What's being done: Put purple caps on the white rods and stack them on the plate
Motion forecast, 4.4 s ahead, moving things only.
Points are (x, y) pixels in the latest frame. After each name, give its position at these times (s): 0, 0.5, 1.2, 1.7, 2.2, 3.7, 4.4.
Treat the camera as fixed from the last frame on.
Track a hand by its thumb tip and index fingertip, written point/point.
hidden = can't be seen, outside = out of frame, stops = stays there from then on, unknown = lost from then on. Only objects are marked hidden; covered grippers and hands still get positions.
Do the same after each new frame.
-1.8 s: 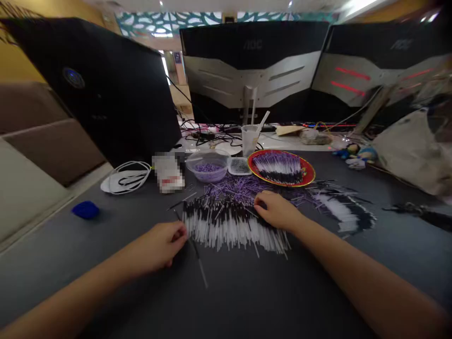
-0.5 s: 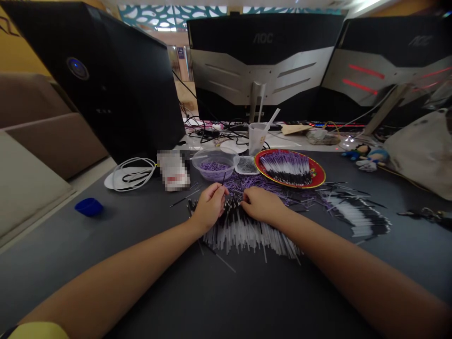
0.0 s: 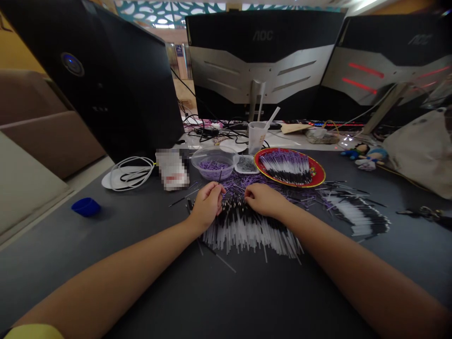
white rod with black tip: (219, 185) (223, 189) (225, 190) (223, 191) (231, 194) (237, 203) (236, 203)
purple cap: hidden hidden hidden (242, 190) (245, 197) (245, 205) (251, 191)
left hand: (225, 186)/(223, 193) (228, 189)/(228, 195) (229, 190)/(231, 197) (229, 191)/(230, 198) (242, 199)/(243, 197) (243, 206)/(242, 212) (242, 204)/(245, 213)
right hand: (249, 198)/(248, 200) (243, 197)/(243, 193) (251, 193)/(248, 196) (244, 198)/(244, 195) (247, 202)/(247, 202) (245, 209)/(250, 206) (259, 187)/(260, 185)

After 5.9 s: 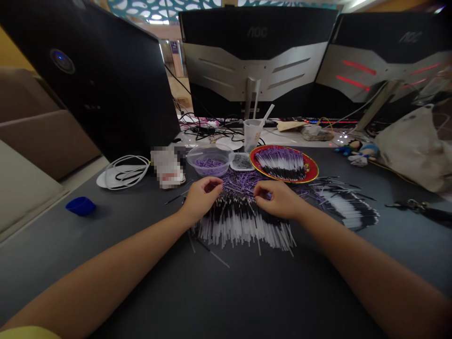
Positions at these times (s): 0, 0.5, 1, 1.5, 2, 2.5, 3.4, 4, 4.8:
white rod with black tip: (225, 186) (234, 196) (293, 158) (289, 165) hidden hidden hidden hidden hidden
white rod with black tip: (217, 256) (217, 256) (217, 256) (217, 256) (223, 263) (232, 220) (235, 206) stops
purple cap: (239, 192) (243, 195) (292, 149) hidden hidden hidden hidden hidden hidden
left hand: (223, 186)/(223, 183) (237, 201)/(241, 191) (232, 202)/(237, 199) (233, 214)/(240, 215) (214, 254)/(218, 261) (228, 224)/(228, 224) (237, 209)/(248, 206) (240, 215)/(249, 207) (238, 210)/(247, 208)
right hand: (259, 197)/(258, 198) (242, 205)/(238, 206) (291, 151)/(291, 153) (286, 161)/(286, 161) (307, 213)/(301, 211) (290, 203)/(285, 203) (277, 197)/(274, 197) (275, 200)/(275, 201) (277, 192)/(276, 192)

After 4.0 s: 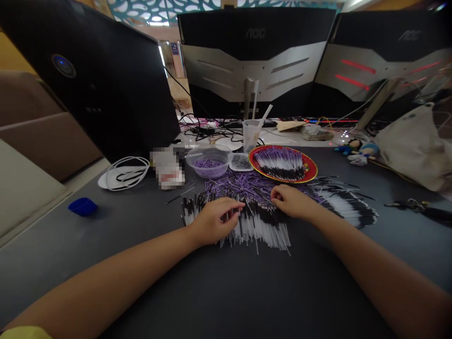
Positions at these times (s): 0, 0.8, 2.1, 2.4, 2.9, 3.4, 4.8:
white rod with black tip: (237, 207) (235, 206) (239, 210) (238, 214) (241, 220) (242, 218) (227, 194)
purple cap: hidden (273, 189) (251, 203) (248, 209) (252, 215) (253, 219) hidden
left hand: (237, 215)/(246, 207) (236, 211)/(245, 208) (239, 219)/(248, 207) (243, 217)/(243, 218) (244, 223)/(244, 226) (243, 222)/(241, 221) (229, 197)/(231, 196)
right hand: (273, 200)/(273, 201) (275, 192)/(274, 192) (260, 198)/(255, 200) (255, 205)/(250, 208) (255, 218)/(253, 221) (253, 218)/(252, 221) (249, 190)/(249, 191)

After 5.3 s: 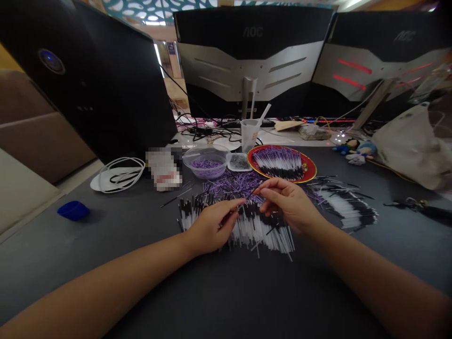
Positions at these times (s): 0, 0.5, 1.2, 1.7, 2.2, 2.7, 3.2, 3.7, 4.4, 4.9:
purple cap: (255, 193) (258, 190) (258, 192) (260, 193) (273, 181) hidden hidden hidden hidden hidden
purple cap: hidden hidden hidden hidden hidden hidden hidden hidden (269, 195) (262, 187)
left hand: (237, 215)/(245, 201) (236, 217)/(247, 204) (238, 218)/(247, 206) (237, 216)/(246, 202) (233, 208)/(239, 198) (232, 206)/(237, 198) (231, 208)/(238, 201) stops
right hand: (261, 189)/(262, 189) (271, 182)/(271, 183) (270, 183)/(270, 183) (264, 189)/(264, 189) (272, 183)/(273, 184) (276, 200)/(274, 202) (273, 195)/(271, 195) (270, 195)/(269, 195) (269, 195)/(273, 196) (267, 183)/(269, 182)

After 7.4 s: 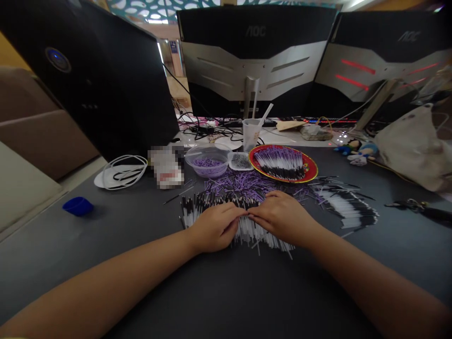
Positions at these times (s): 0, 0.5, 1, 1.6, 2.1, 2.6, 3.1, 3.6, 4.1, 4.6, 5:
white rod with black tip: (242, 214) (239, 206) (238, 213) (291, 162) hidden hidden hidden hidden hidden hidden hidden
white rod with black tip: hidden hidden hidden hidden hidden hidden hidden (229, 216) (233, 197) (237, 199) (232, 218)
purple cap: (249, 214) (250, 215) (248, 211) (289, 153) hidden hidden hidden hidden hidden hidden hidden
purple cap: hidden hidden hidden hidden hidden hidden hidden hidden hidden (266, 197) (249, 209)
left hand: (238, 221)/(249, 215) (229, 201)/(232, 198) (241, 216)/(250, 206) (238, 216)/(244, 213) (230, 204)/(224, 206) (226, 208)/(219, 214) (229, 209)/(222, 213) (229, 213)/(228, 218) (229, 205)/(240, 199) (233, 210)/(247, 196) (232, 225)/(242, 215)
right hand: (252, 217)/(252, 217) (252, 219)/(258, 225) (247, 215)/(253, 229) (288, 153)/(288, 157) (277, 170)/(275, 176) (272, 196)/(268, 195) (275, 199)/(274, 200) (275, 197)/(276, 198) (276, 194)/(269, 191) (267, 196)/(267, 194) (259, 202)/(264, 203)

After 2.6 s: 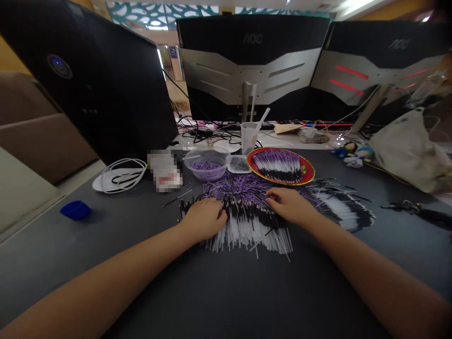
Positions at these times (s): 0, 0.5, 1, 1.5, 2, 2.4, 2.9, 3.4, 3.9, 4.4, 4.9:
white rod with black tip: hidden hidden (227, 218) (231, 200) (235, 201) (230, 220) (232, 225) (234, 230) (233, 227) (231, 210) (224, 211)
purple cap: hidden hidden hidden hidden (264, 199) (246, 211) (244, 219) (243, 228) (246, 221) hidden hidden
left hand: (225, 210)/(218, 217) (227, 212)/(221, 216) (228, 216)/(226, 220) (227, 207)/(238, 201) (231, 212)/(245, 199) (231, 227)/(240, 217) (233, 231)/(241, 223) (235, 235)/(238, 237) (234, 231)/(238, 232) (226, 211)/(230, 208) (226, 215)/(229, 210)
right hand: (270, 198)/(266, 198) (273, 201)/(272, 202) (273, 199)/(274, 201) (274, 196)/(267, 193) (265, 198)/(265, 196) (257, 205)/(262, 205) (253, 210)/(256, 209) (247, 222)/(248, 223) (252, 222)/(245, 221) (253, 196)/(250, 196) (255, 199)/(249, 197)

